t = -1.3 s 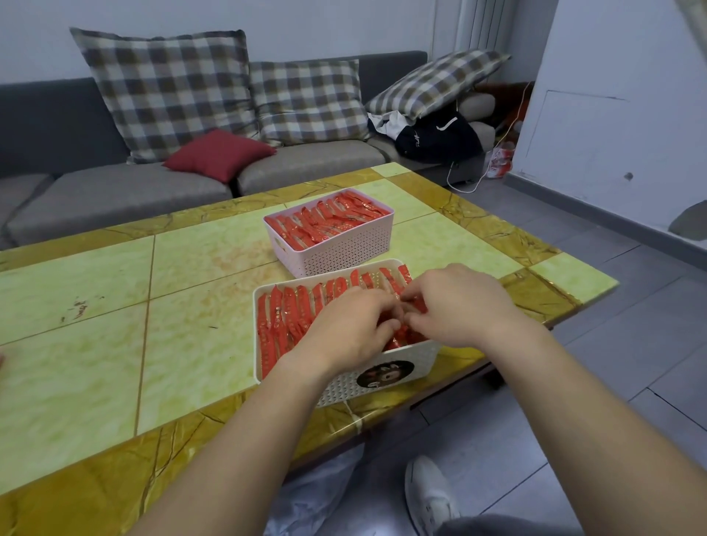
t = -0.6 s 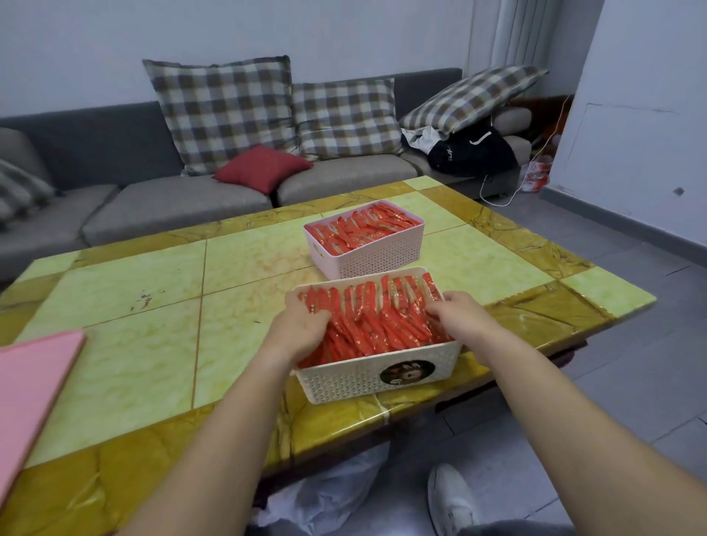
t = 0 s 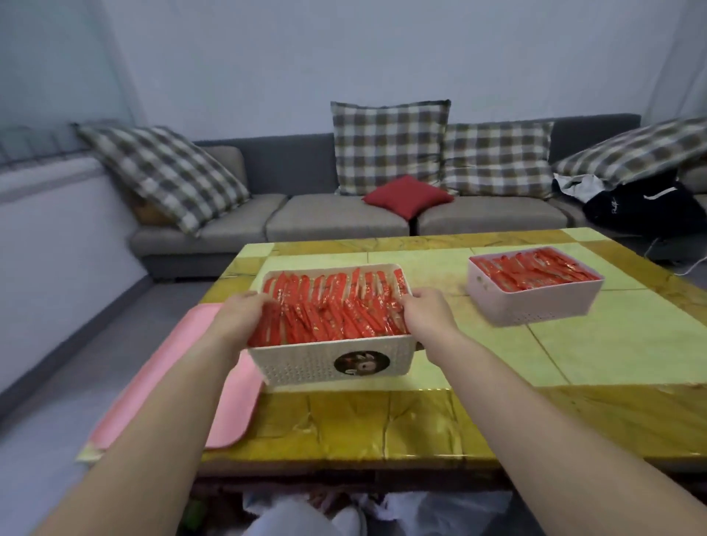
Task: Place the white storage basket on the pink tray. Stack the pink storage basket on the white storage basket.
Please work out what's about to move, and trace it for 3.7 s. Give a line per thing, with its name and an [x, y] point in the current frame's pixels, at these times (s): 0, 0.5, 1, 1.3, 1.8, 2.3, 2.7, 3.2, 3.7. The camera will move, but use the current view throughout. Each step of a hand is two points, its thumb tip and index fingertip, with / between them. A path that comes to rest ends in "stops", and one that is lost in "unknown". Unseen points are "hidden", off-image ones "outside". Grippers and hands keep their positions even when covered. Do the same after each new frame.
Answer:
white storage basket with red bread packets: [334, 326] [220, 327] [230, 324] [222, 320] stops
pink storage basket with red bread packets: [534, 284] [534, 284] [534, 284] [534, 284] [534, 284] [534, 284] [512, 298] [461, 291] [302, 353]
left hand: [272, 304]/[273, 301] [146, 319]/[151, 316] [160, 321]/[150, 317] [188, 310]/[184, 302] [346, 271]/[329, 254] [479, 273]/[457, 266] [486, 276]/[489, 286] [420, 262]/[433, 274] [199, 335]/[217, 343]
right hand: [404, 292]/[390, 308] [271, 310]/[265, 313] [261, 299]/[258, 314] [288, 285]/[289, 298] [461, 246]/[463, 256] [599, 261]/[603, 274] [573, 274]/[581, 277] [536, 257]/[542, 263] [357, 324]/[355, 337]

